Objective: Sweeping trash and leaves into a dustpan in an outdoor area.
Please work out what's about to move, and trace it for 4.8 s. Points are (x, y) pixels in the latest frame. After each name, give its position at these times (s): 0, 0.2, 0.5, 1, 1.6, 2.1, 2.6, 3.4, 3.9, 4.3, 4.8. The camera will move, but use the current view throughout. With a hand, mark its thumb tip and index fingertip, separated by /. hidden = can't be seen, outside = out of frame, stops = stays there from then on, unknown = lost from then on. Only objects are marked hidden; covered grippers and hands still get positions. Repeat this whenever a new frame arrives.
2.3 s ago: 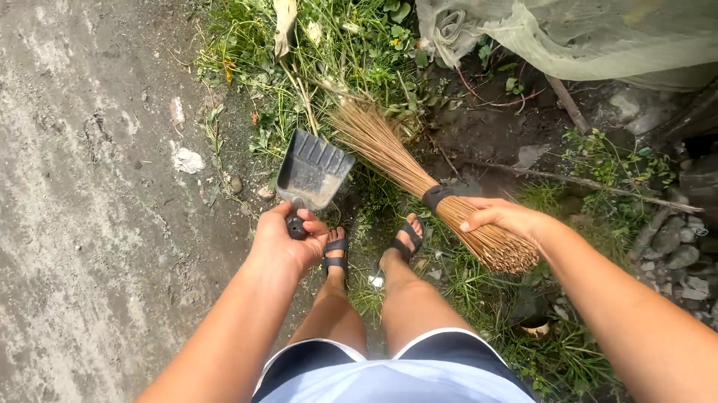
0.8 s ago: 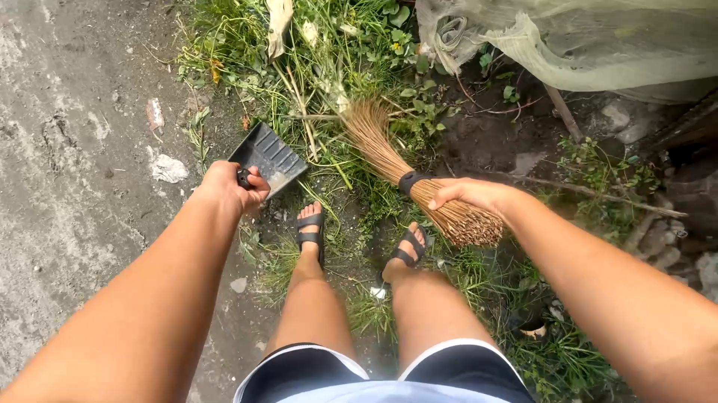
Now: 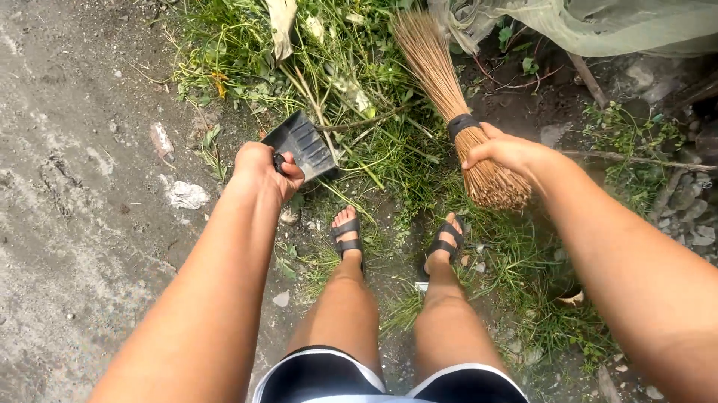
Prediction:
black long-handled dustpan: (301, 149) (258, 119) (274, 91) (280, 126) (261, 164) (20, 259) outside outside outside outside outside
brown stick broom with black band: (461, 125) (390, 160) (413, 184) (407, 186) (494, 190) (353, 279) (155, 304) outside outside outside outside
pile of cut green weeds and stalks: (325, 90) (307, 84) (339, 76) (320, 75) (329, 96) stops
left hand: (268, 152)/(275, 148) (259, 144)/(270, 135) (264, 108)/(278, 113) (260, 149)/(269, 150) (249, 203)/(250, 208) (95, 315)/(97, 321) outside outside outside outside outside
right hand: (467, 164)/(481, 126) (408, 191)/(404, 162) (449, 223)/(432, 186) (425, 218)/(422, 185) (533, 245)/(517, 194) (395, 318)/(382, 281) (162, 313)/(172, 320) outside outside outside outside

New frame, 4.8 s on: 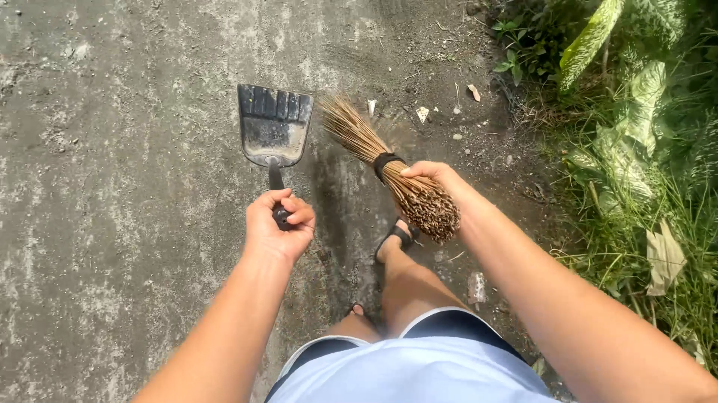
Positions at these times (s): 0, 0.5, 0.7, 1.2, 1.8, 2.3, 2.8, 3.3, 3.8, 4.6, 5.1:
black long-handled dustpan: (274, 128) (340, 8) outside outside outside outside outside outside outside outside outside
brown stick broom with black band: (387, 166) (507, 85) (457, 23) outside outside outside outside outside outside outside outside
left hand: (287, 190)/(283, 198) (324, 68)/(319, 76) (336, 12)/(332, 19) outside outside outside outside outside outside outside/(633, 2) outside
right hand: (411, 166)/(400, 180) (538, 72)/(515, 76) (466, 27)/(445, 47) outside outside outside outside outside outside outside outside

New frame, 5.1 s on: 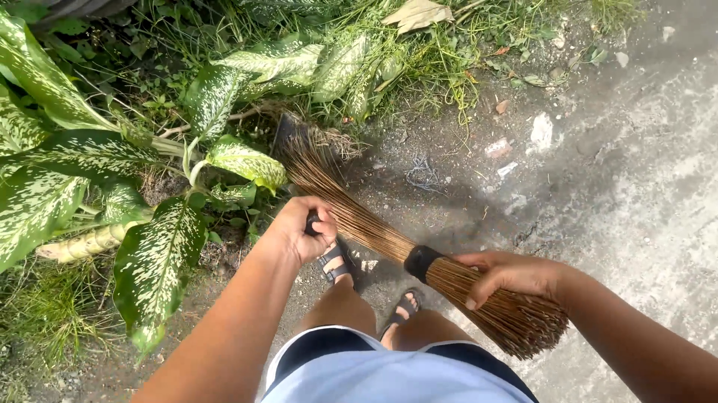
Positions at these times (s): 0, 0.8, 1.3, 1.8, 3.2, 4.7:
black long-handled dustpan: (294, 146) (546, 241) (615, 232) (367, 199) (617, 183) (375, 177)
brown stick broom with black band: (422, 262) outside outside (588, 322) outside (534, 201)
clump of dry brown grass: (328, 143) (494, 191) (585, 182) (439, 216) (439, 216) (538, 195)
left hand: (327, 203)/(322, 207) (552, 347)/(544, 350) (607, 322)/(595, 321) (378, 220)/(375, 223) (597, 302)/(589, 302) (346, 209)/(340, 216)
right hand: (468, 304)/(443, 267) outside outside outside/(627, 345) outside (532, 227)/(531, 225)

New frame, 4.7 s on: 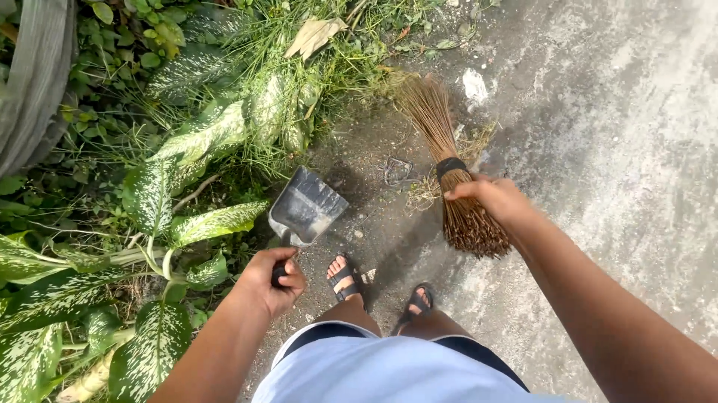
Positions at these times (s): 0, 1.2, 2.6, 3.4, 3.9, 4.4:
black long-handled dustpan: (306, 209) (360, 157) (339, 2) outside outside outside
brown stick broom with black band: (452, 170) (581, 150) outside outside outside outside
clump of dry brown grass: (462, 159) (522, 54) (522, 54) (522, 54) (522, 54) (527, 65)
pile of cut green weeds and stalks: (359, 28) (359, 28) outside outside outside outside
left hand: (292, 250)/(289, 258) (351, 223)/(351, 230) (334, 57)/(332, 64) outside outside outside
right hand: (456, 196)/(464, 190) (600, 163)/(585, 176) outside outside outside outside

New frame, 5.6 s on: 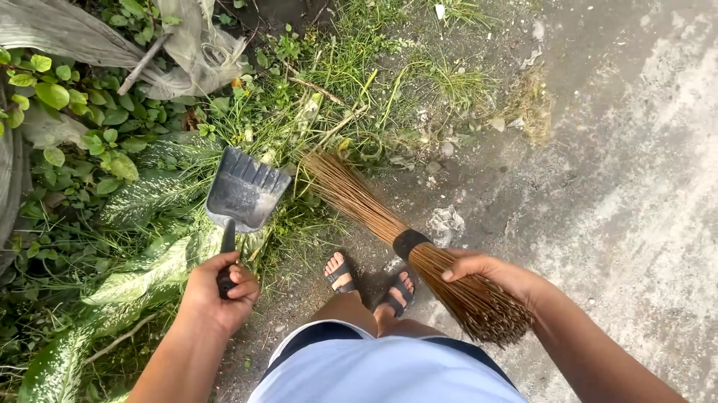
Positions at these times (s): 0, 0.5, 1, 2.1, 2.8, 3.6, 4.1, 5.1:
black long-handled dustpan: (246, 191) (276, 160) (380, 143) (394, 127) (273, 158) (246, 236) (242, 253) (249, 184)
brown stick broom with black band: (412, 244) (531, 203) (557, 139) (552, 154) (519, 161) (483, 194) (380, 263) (419, 162)
clump of dry brown grass: (527, 106) (607, 38) stops
pile of cut green weeds and stalks: (331, 134) (335, 127) (335, 127) (429, 69) (366, 128) (329, 168) (323, 165) (341, 100)
left hand: (234, 255)/(231, 262) (271, 212)/(264, 219) (381, 174)/(380, 180) (398, 172)/(396, 178) (296, 231)/(294, 242) (278, 299)/(276, 306) (274, 313)/(273, 320) (298, 224)/(297, 231)
right hand: (447, 272)/(442, 261) (564, 218)/(545, 239) (584, 134)/(564, 150) (595, 151)/(571, 169) (550, 160)/(531, 173) (567, 209)/(521, 199) (417, 256)/(404, 274) (451, 154)/(447, 172)

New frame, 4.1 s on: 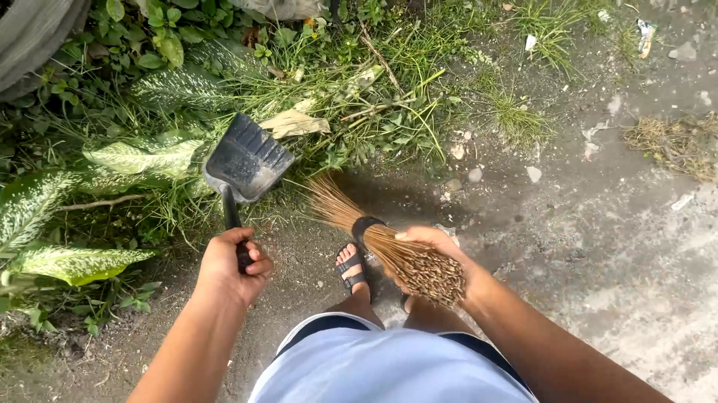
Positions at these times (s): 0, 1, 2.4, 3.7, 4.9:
black long-handled dustpan: (246, 160) (282, 100) outside outside outside
brown stick broom with black band: (368, 229) (449, 157) outside outside outside
pile of cut green weeds and stalks: (359, 112) (404, 66) (372, 85) stops
left hand: (249, 229)/(244, 235) (309, 159)/(305, 166) outside/(317, 8) outside outside
right hand: (405, 238)/(385, 251) (482, 162)/(470, 179) outside outside outside

